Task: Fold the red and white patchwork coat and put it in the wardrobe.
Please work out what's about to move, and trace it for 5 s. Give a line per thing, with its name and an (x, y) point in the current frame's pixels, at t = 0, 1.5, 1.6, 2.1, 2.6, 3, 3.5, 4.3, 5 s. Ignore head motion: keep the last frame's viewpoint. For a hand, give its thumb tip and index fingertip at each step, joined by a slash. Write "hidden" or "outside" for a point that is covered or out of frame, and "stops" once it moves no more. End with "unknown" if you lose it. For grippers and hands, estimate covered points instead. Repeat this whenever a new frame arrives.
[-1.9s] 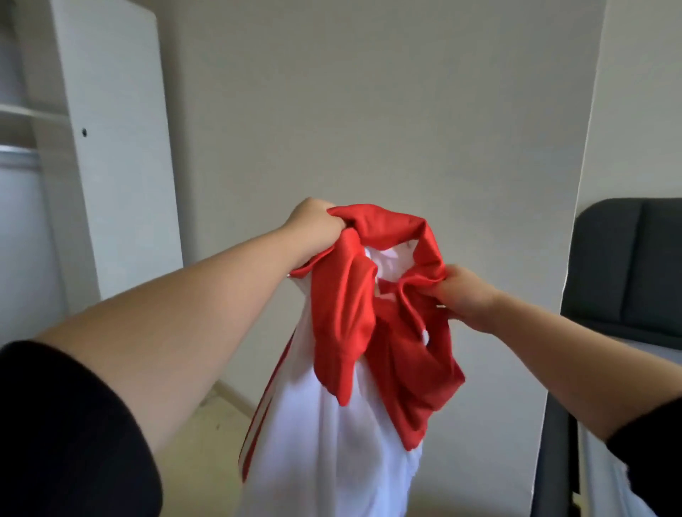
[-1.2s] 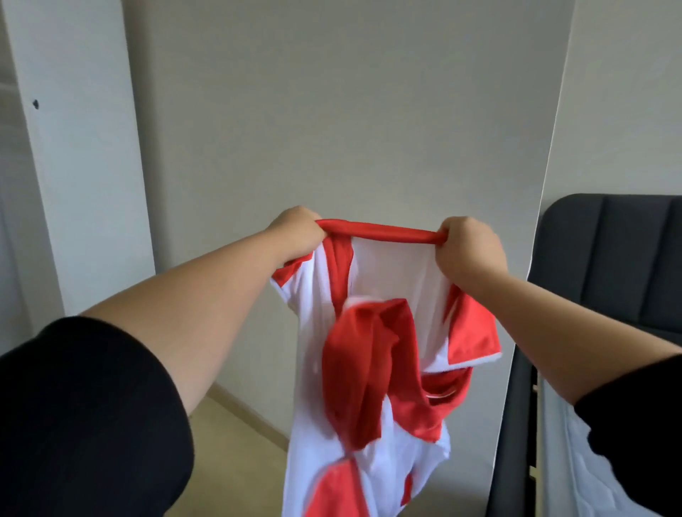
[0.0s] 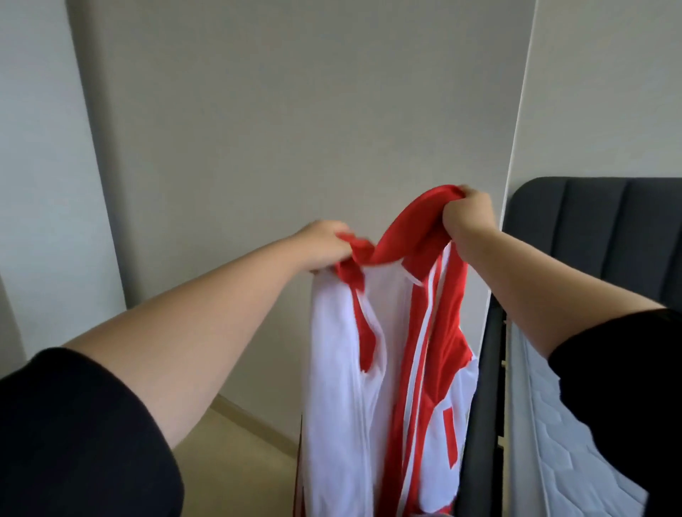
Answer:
red and white zip jacket: (384, 368) (355, 379) (353, 380) (409, 345) (608, 254) outside outside outside outside
left hand: (347, 250)/(356, 247) (309, 256)/(322, 269) (310, 255)/(318, 259) (387, 199)/(376, 202) outside outside (622, 424)/(619, 419) (633, 465)/(608, 422) outside
right hand: (462, 216)/(447, 189) (426, 262)/(417, 262) (416, 272)/(408, 265) (510, 212)/(498, 210) outside outside outside outside outside

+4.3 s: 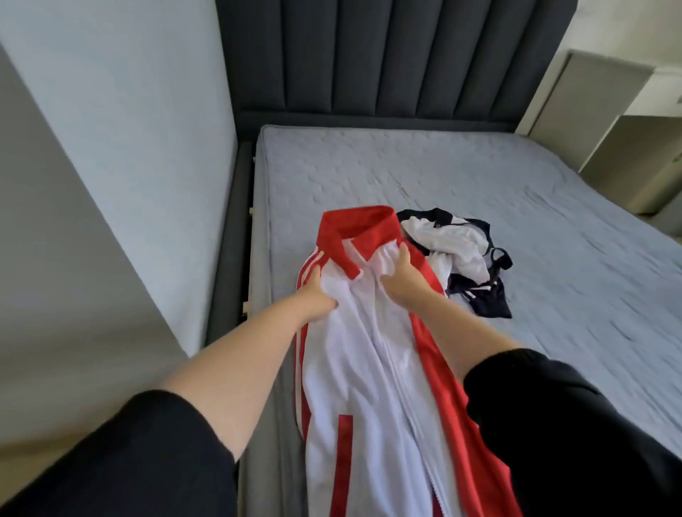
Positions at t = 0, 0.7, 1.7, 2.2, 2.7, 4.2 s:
red and white zip jacket: (378, 373) (377, 386) (362, 398) (390, 414) (390, 404) (393, 424)
left hand: (337, 300)/(319, 261) (320, 455)/(329, 458) (323, 485)/(312, 431) outside (295, 503)/(305, 498) outside
right hand: (387, 278)/(399, 249) (349, 429)/(379, 392) (402, 439)/(409, 437) (621, 450)/(622, 430) outside outside

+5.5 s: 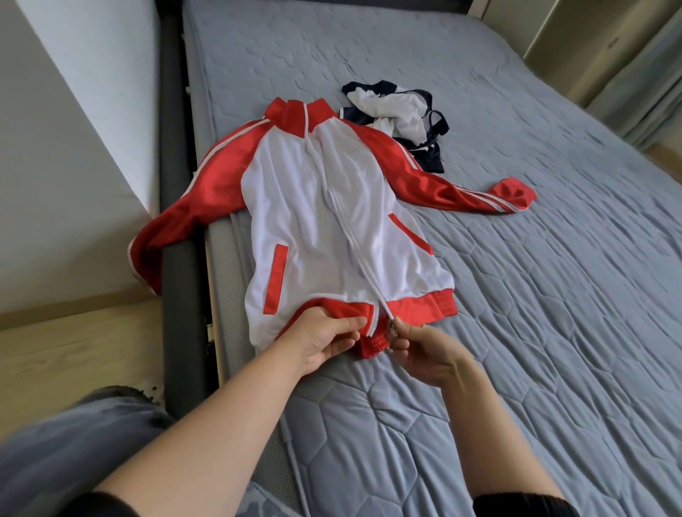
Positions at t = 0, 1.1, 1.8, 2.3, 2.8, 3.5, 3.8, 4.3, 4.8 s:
left hand: (365, 323)/(362, 321) (363, 308)/(360, 310) (365, 323)/(361, 325) (359, 328)/(351, 336) (372, 325)/(351, 335) (359, 288)/(337, 302) (355, 270)/(316, 245) (339, 299)/(320, 256) (342, 252)/(330, 270)
right hand: (387, 320)/(384, 324) (371, 319)/(365, 320) (372, 314)/(365, 321) (384, 324)/(395, 343) (379, 319)/(389, 334) (366, 235)/(368, 242) (360, 240)/(357, 246) (357, 216)/(352, 219) (328, 220)/(329, 221)

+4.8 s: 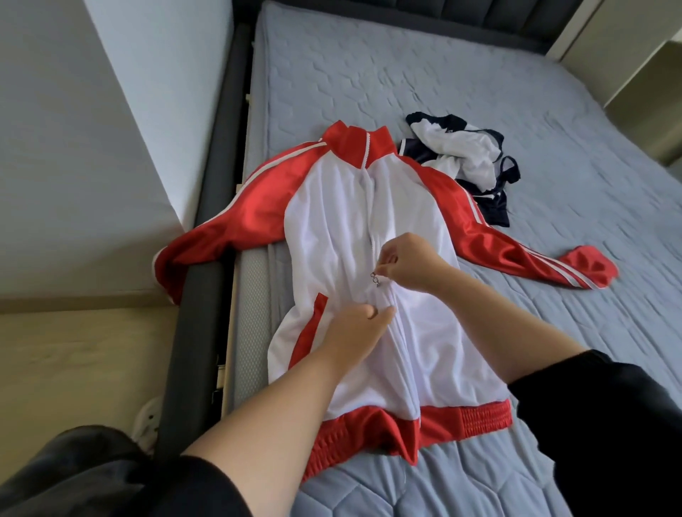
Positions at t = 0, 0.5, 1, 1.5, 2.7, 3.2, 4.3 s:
red and white zip jacket: (373, 277) (377, 279) (380, 278) (367, 271) (372, 280) (383, 286) (401, 289)
left hand: (388, 313)/(371, 335) (383, 342)/(359, 343) (381, 259)/(366, 269) (367, 286)/(360, 286) (377, 291)/(372, 290) (402, 470)/(385, 377) (280, 383)/(307, 383)
right hand: (377, 271)/(378, 274) (403, 233)/(398, 234) (400, 219)/(394, 223) (394, 162)/(388, 164) (405, 269)/(402, 259) (448, 465)/(443, 383) (595, 422)/(592, 401)

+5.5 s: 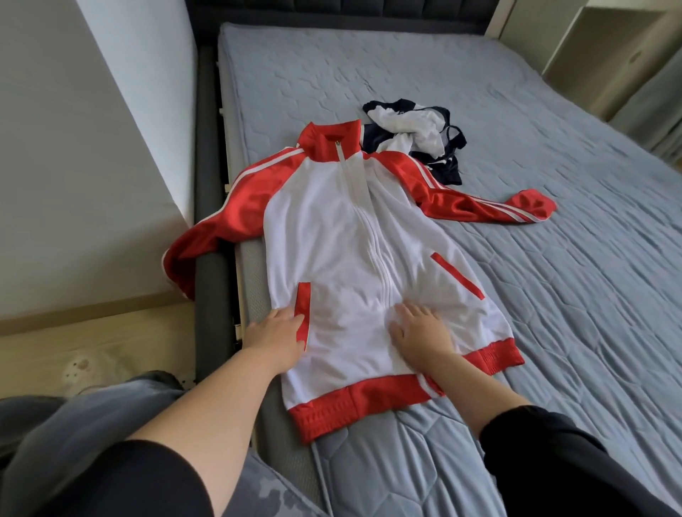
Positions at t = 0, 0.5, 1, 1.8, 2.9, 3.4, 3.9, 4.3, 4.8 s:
red and white zip jacket: (368, 256) (364, 257) (360, 257) (357, 242) (359, 254) (357, 259) (360, 256) stops
left hand: (301, 333)/(301, 313) (274, 296)/(276, 288) (252, 250)/(252, 245) (169, 209)/(185, 202) (300, 289)/(324, 270) (300, 294)/(315, 271) (321, 294)/(333, 288) (307, 308)/(307, 287) (284, 286)/(284, 269)
right hand: (395, 321)/(400, 312) (392, 285)/(406, 269) (314, 239)/(325, 216) (298, 261)/(312, 235) (413, 208)/(392, 212) (371, 257)/(375, 274) (408, 262)/(411, 268) (434, 291)/(455, 305) (378, 269)/(378, 247)

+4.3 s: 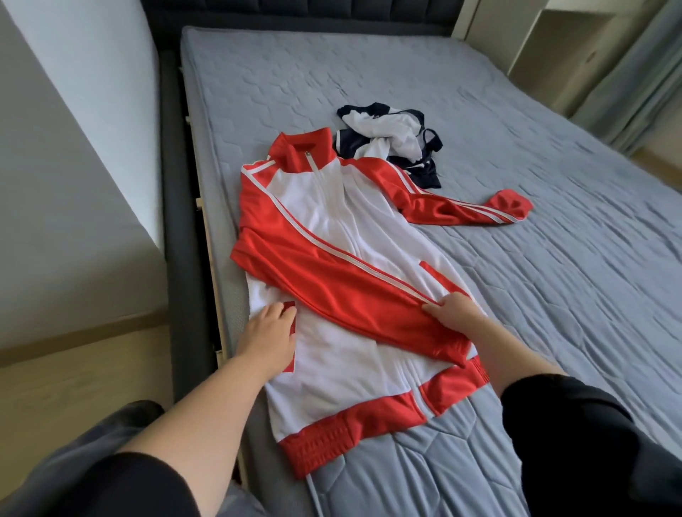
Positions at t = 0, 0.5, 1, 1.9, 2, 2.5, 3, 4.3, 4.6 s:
red and white zip jacket: (346, 272) (351, 270) (347, 268) (349, 268) (349, 268) (352, 274) (354, 277) (336, 263) (329, 267)
left hand: (293, 328)/(291, 305) (267, 306)/(265, 288) (262, 291)/(252, 263) (228, 261)/(230, 261) (245, 258)/(247, 264) (307, 301)/(311, 300) (300, 302)/(303, 301) (249, 250)/(251, 251) (239, 255)/(246, 263)
right hand: (422, 300)/(443, 312) (365, 282)/(363, 259) (336, 251)/(338, 251) (382, 257)/(387, 275) (387, 263)/(396, 285) (438, 282)/(448, 303) (439, 273)/(450, 293) (277, 190)/(284, 198) (279, 192)/(288, 193)

